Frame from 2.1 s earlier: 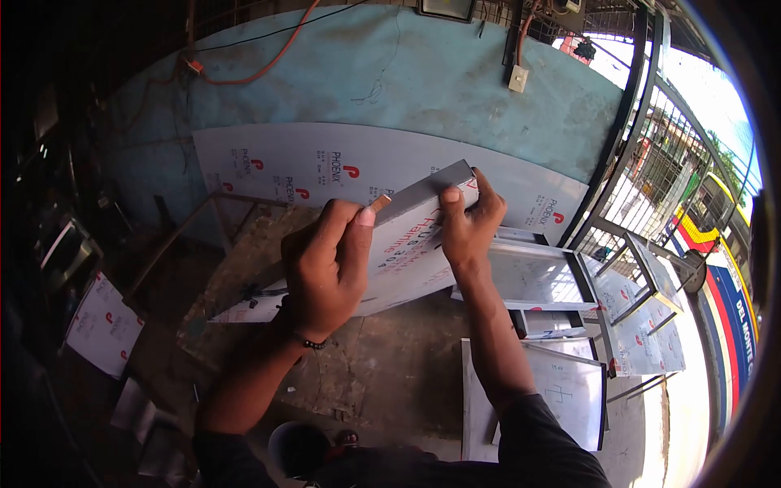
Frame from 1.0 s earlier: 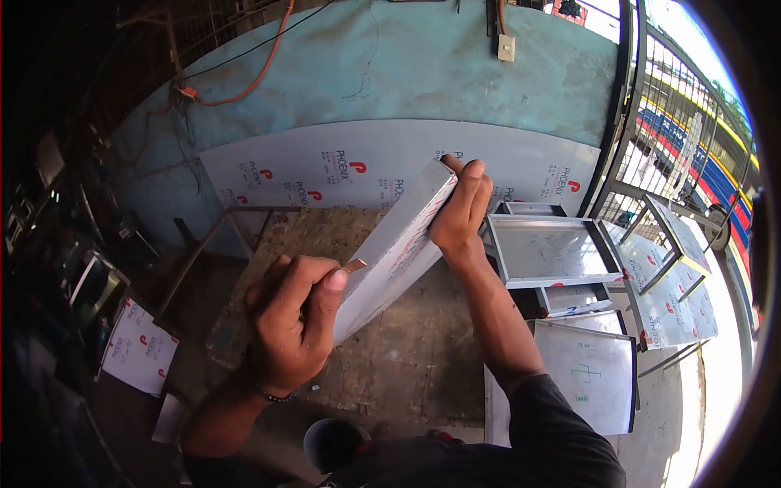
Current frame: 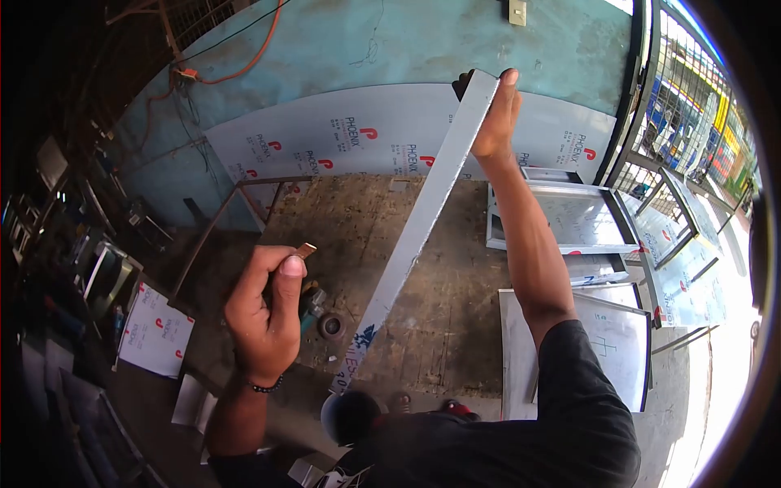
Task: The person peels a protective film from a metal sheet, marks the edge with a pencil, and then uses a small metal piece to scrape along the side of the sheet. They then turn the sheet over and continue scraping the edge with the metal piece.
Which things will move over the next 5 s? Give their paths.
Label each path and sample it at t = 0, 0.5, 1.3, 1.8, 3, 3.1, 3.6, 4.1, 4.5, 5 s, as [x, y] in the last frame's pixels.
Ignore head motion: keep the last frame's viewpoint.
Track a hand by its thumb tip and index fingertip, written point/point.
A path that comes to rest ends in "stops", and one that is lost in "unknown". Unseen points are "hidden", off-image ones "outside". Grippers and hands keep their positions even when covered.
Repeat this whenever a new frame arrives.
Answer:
folded metal sheet: [421, 226] [444, 240] [471, 279] [469, 282] [469, 288] [469, 288] [471, 289] [467, 292] [464, 294] [462, 297]
small copper-colored metal piece: [304, 251] [406, 254] [489, 194] [498, 207] [473, 214] [473, 214] [480, 214] [480, 219] [477, 221] [465, 224]
protective film strip: [421, 226] [444, 240] [470, 283] [467, 287] [468, 292] [468, 293] [470, 294] [466, 297] [463, 299] [461, 301]
left hand: [291, 256]/[296, 257] [398, 254]/[395, 252] [467, 181]/[461, 174] [475, 199]/[467, 199] [454, 208]/[443, 207] [454, 206]/[443, 207] [453, 204]/[451, 203] [452, 208]/[449, 208] [446, 212]/[445, 212] [439, 214]/[424, 228]
right hand: [512, 67]/[468, 100] [496, 119]/[473, 144] [507, 180]/[474, 190] [502, 183]/[474, 194] [497, 190]/[474, 201] [497, 190]/[473, 201] [511, 191]/[480, 202] unknown

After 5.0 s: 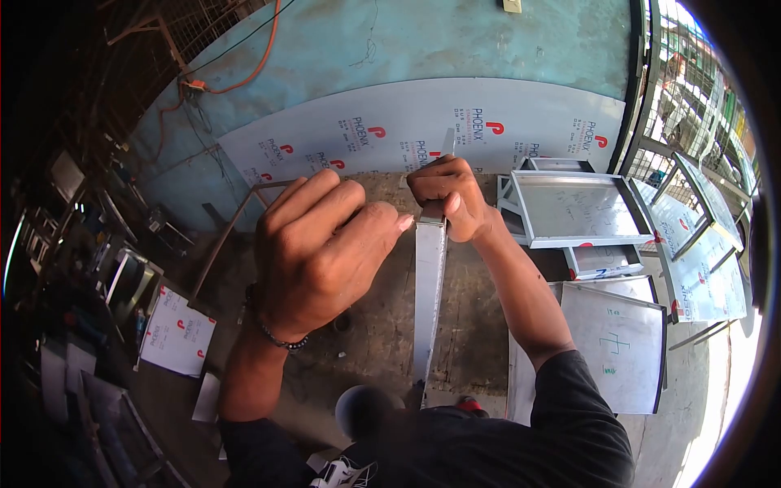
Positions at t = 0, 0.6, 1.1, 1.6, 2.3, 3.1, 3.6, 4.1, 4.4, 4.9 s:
small copper-colored metal piece: [415, 220] [413, 225] [406, 227] [403, 225] [407, 223] [407, 220] [413, 221] [418, 223] [429, 234] [426, 232]
protective film strip: [427, 298] [422, 303] [422, 300] [422, 299] [424, 297] [423, 295] [419, 295] [419, 299] [419, 304] [413, 311]
left hand: [390, 211]/[370, 226] [390, 221]/[367, 235] [385, 223]/[366, 233] [387, 217]/[373, 227] [391, 213]/[380, 223] [391, 213]/[379, 219] [396, 212]/[381, 220] [402, 221]/[384, 227] [405, 228]/[390, 235] [403, 231]/[388, 230]
right hand: [455, 194]/[447, 201] [433, 196]/[440, 204] [439, 194]/[442, 203] [437, 193]/[442, 202] [444, 191]/[444, 200] [445, 186]/[445, 197] [451, 187]/[448, 196] [449, 188]/[446, 198] [448, 190]/[446, 201] [441, 198]/[442, 205]

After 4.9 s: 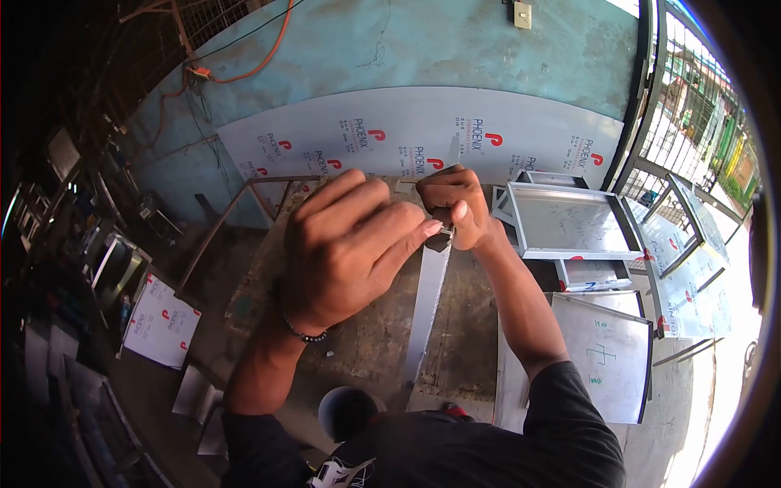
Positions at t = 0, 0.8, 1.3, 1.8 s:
folded metal sheet: [428, 299] [415, 293] [394, 296] [412, 255]
small copper-colored metal piece: [444, 228] [415, 218] [397, 183] [390, 255]
protective film strip: [427, 304] [399, 299] [377, 297] [402, 268]
left hand: [421, 226]/[409, 223] [373, 223]/[385, 207] [387, 220]/[386, 203] [378, 271]/[380, 270]
right hand: [458, 198]/[451, 207] [447, 185]/[435, 198] [413, 171]/[410, 186] [434, 119]/[422, 147]

